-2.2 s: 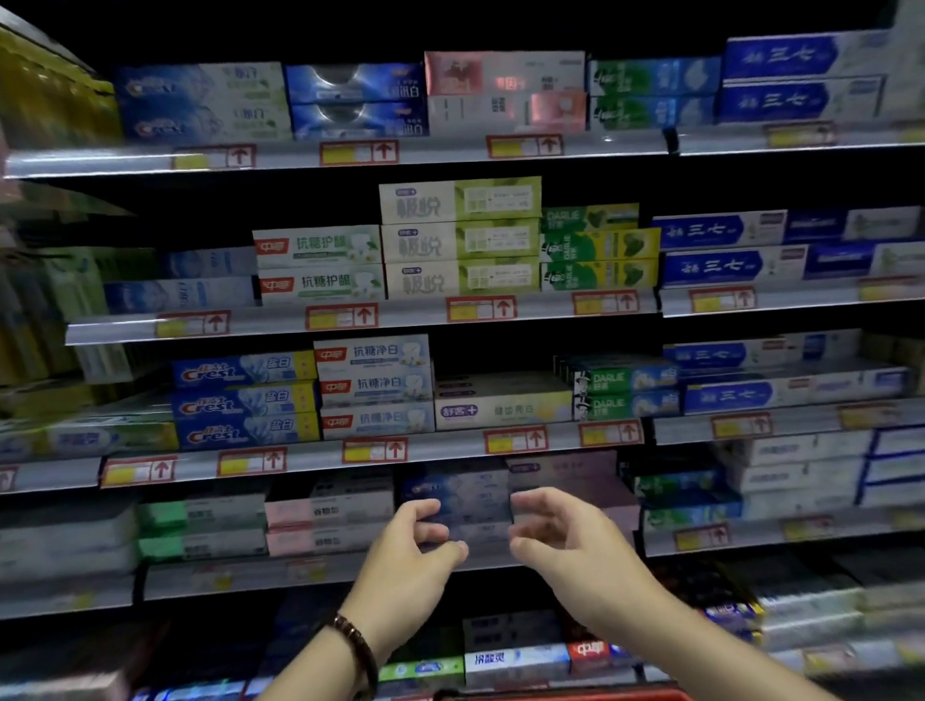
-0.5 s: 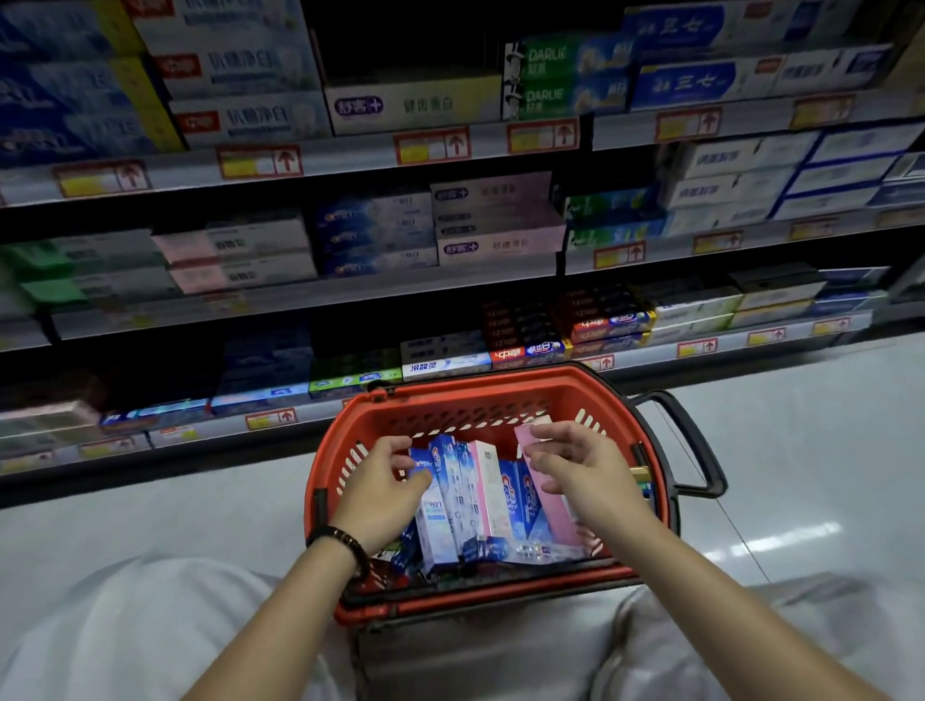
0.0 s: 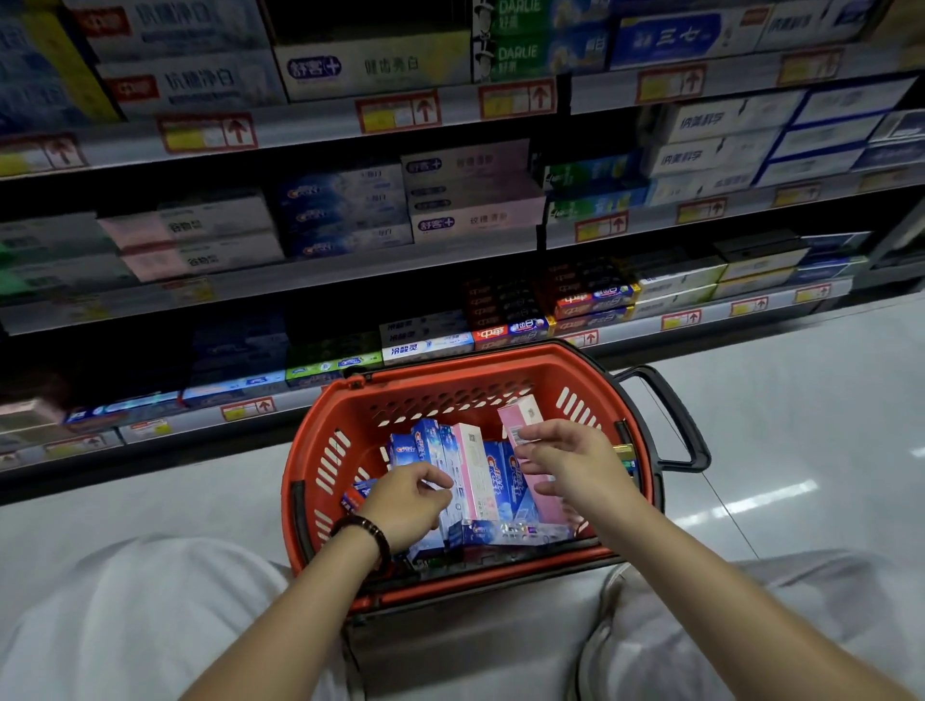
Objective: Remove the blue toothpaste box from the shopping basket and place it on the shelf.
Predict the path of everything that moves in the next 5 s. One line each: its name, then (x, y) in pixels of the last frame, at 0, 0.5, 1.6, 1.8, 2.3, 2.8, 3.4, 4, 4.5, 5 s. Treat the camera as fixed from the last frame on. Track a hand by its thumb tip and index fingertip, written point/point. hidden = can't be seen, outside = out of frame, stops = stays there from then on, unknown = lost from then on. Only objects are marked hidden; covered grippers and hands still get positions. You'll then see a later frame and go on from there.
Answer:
blue Crest toothpaste box: (506, 533) (517, 530) (498, 516) (485, 510) (464, 484) (461, 457) (453, 430) (430, 400) (420, 352) (383, 273)
left hand: (445, 491)/(451, 488) (459, 518)/(482, 503) (464, 499)/(458, 491) (449, 487)/(446, 479) (407, 464)/(409, 458) (378, 445)/(389, 435) (375, 439)/(369, 440) (346, 405)/(343, 400) (345, 371)/(333, 351) (323, 287)/(299, 266)
right hand: (526, 447)/(520, 436) (528, 448)/(520, 441) (531, 448)/(526, 442) (532, 449)/(527, 442) (535, 459)/(531, 447) (521, 460)/(530, 440) (521, 422)/(530, 408) (521, 391)/(513, 390) (519, 336)/(512, 334) (477, 267)/(475, 267)

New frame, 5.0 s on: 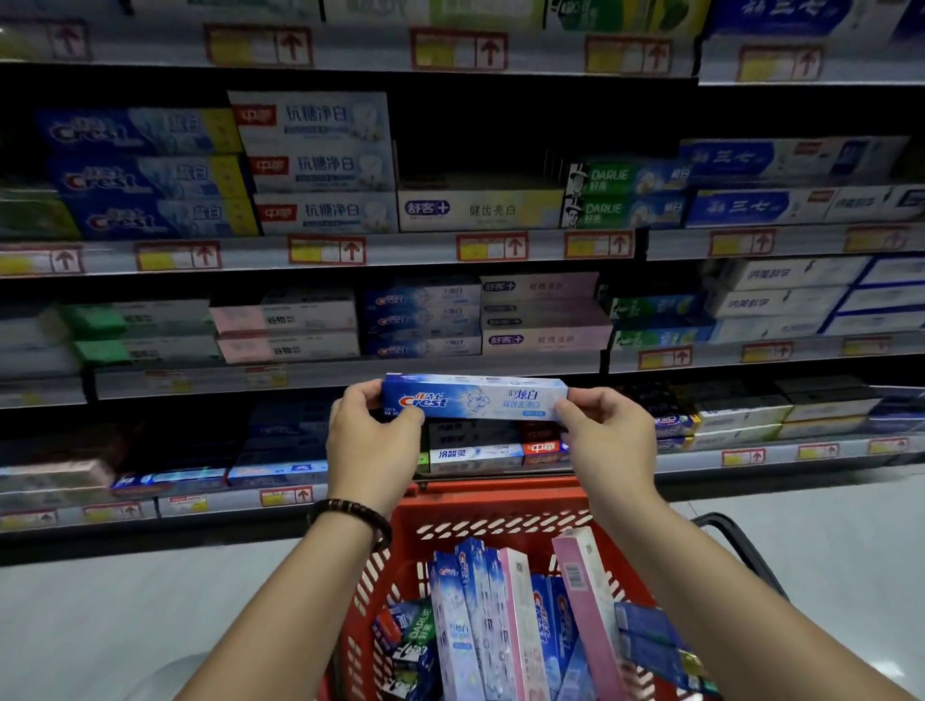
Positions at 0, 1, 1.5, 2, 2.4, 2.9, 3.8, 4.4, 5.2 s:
blue Crest toothpaste box: (474, 397) (429, 326) stops
left hand: (413, 403)/(392, 380) (397, 336)/(376, 312) (397, 337)/(360, 316) (401, 336)/(362, 320) (394, 353)/(365, 327) (390, 348)/(362, 324) (410, 371)/(396, 355) (432, 391)/(418, 370) (431, 516)/(421, 489)
right hand: (561, 398)/(560, 399) (477, 331)/(487, 309) (468, 334)/(490, 307) (462, 340)/(486, 313) (464, 344)/(469, 323) (467, 343)/(489, 317) (480, 352)/(485, 338) (500, 370)/(502, 351) (528, 487)/(525, 466)

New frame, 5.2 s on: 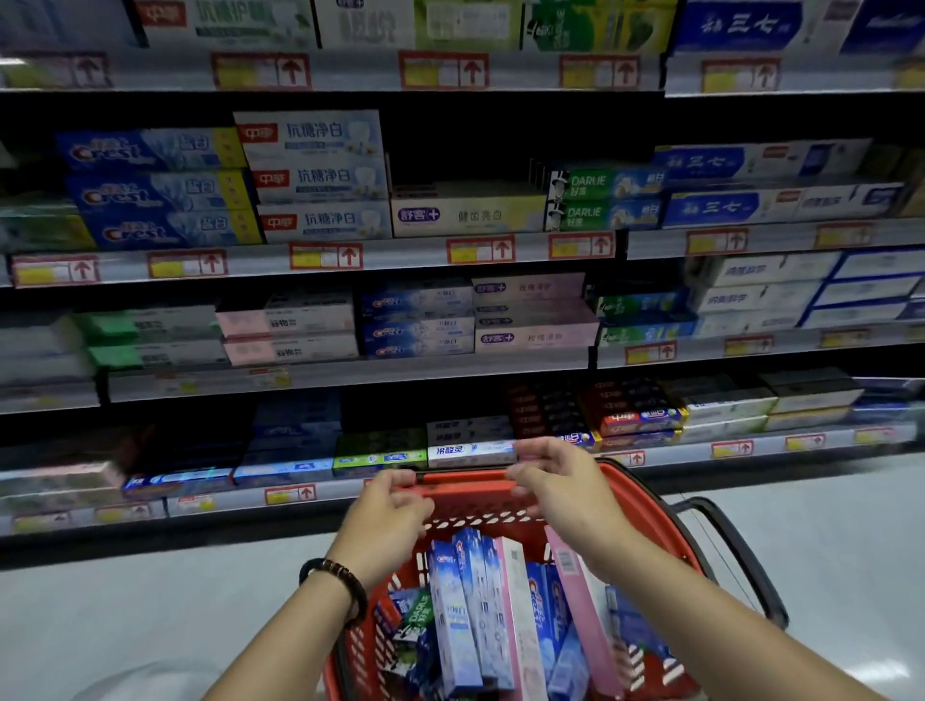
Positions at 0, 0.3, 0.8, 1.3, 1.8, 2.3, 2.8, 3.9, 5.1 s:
blue Crest toothpaste box: (454, 617) (454, 617) (454, 617) (454, 617) (443, 608) (445, 592) (461, 575) (457, 546) (479, 518)
left hand: (425, 497)/(416, 474) (438, 564)/(428, 542) (453, 619)/(436, 603) (456, 650)/(458, 636) (466, 654)/(461, 642) (466, 649)/(465, 648) (485, 635)/(490, 619) (423, 511)/(404, 506) (417, 509)/(419, 497)
right hand: (515, 469)/(512, 450) (534, 528)/(530, 511) (523, 605)/(514, 591) (523, 630)/(518, 621) (529, 630)/(521, 629) (527, 628)/(523, 624) (516, 627)/(521, 614) (528, 599)/(524, 575) (554, 549)/(555, 531)

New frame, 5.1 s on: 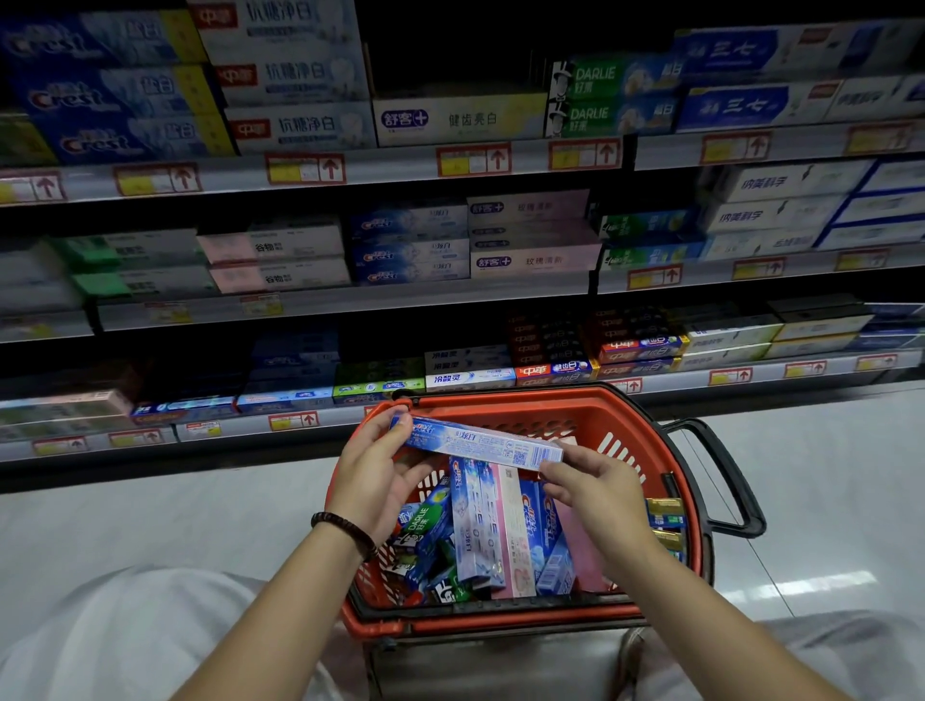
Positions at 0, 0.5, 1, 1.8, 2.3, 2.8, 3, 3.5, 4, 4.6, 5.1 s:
blue Crest toothpaste box: (477, 442) (486, 433) (488, 426) (479, 368) (452, 293) (430, 239) (422, 232) (406, 228) stops
left hand: (409, 427)/(412, 417) (412, 428)/(408, 395) (405, 430)/(399, 388) (396, 378)/(388, 362) (376, 313)/(372, 283) (371, 262)/(363, 239) (370, 254)/(357, 232) (368, 256)/(341, 226) (372, 258)/(341, 230) (374, 259)/(345, 235) (379, 257)/(352, 233)
right hand: (544, 464)/(545, 448) (568, 447)/(567, 435) (569, 441)/(573, 419) (565, 373)/(565, 364) (534, 299)/(536, 291) (497, 249)/(499, 237) (492, 244)/(485, 225) (464, 241)/(470, 219) (452, 241)/(473, 221) (448, 247)/(476, 222) (447, 251)/(478, 223)

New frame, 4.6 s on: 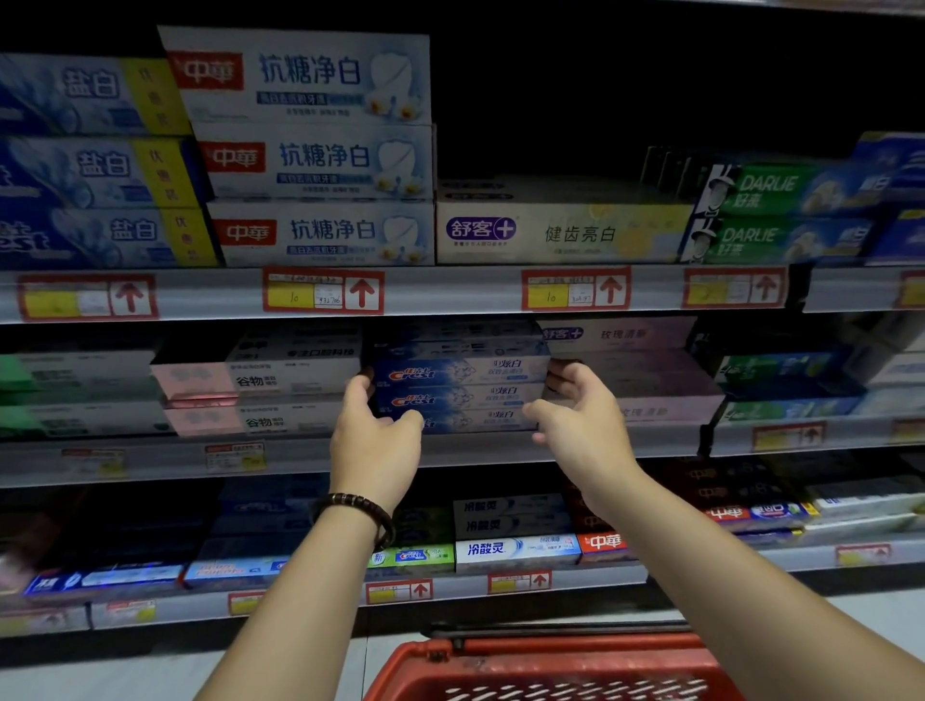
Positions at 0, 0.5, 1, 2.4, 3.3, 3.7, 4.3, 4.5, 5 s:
left hand: (410, 412)/(369, 372) (417, 412)/(379, 370) (410, 409)/(359, 367) (523, 606)/(491, 543) outside outside outside outside outside
right hand: (522, 401)/(556, 359) (519, 406)/(557, 360) (530, 412)/(549, 372) (718, 565)/(708, 508) outside outside outside outside outside

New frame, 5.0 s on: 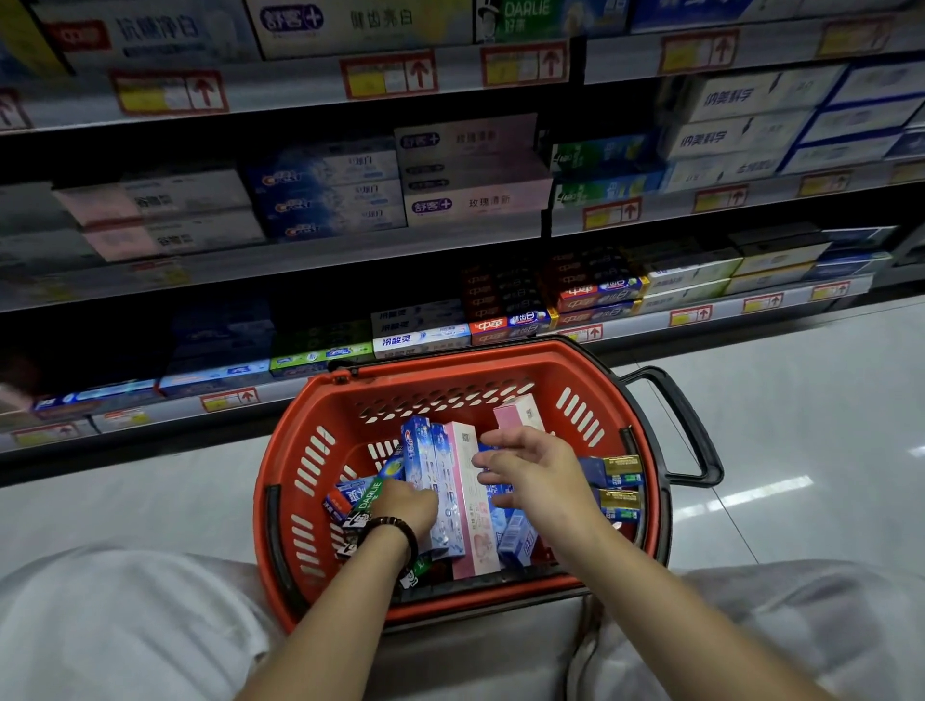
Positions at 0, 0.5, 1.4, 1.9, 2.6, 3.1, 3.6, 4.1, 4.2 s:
blue Crest toothpaste box: (422, 474) (422, 474) (417, 477) (416, 469) (436, 421) (438, 403) (430, 392) (428, 380) (428, 376)
left hand: (428, 500)/(431, 504) (442, 509)/(424, 497) (432, 508)/(421, 494) (434, 500)/(415, 486) (458, 455)/(454, 442) (438, 414)/(391, 404) (347, 313)/(342, 324) (348, 334)/(350, 333) (346, 331)/(348, 330)
right hand: (485, 454)/(484, 441) (483, 459)/(478, 446) (481, 472)/(469, 469) (477, 480)/(478, 471) (452, 497)/(471, 462) (473, 455)/(478, 438) (472, 445)/(479, 421) (471, 421)/(478, 395) (474, 411)/(485, 384)

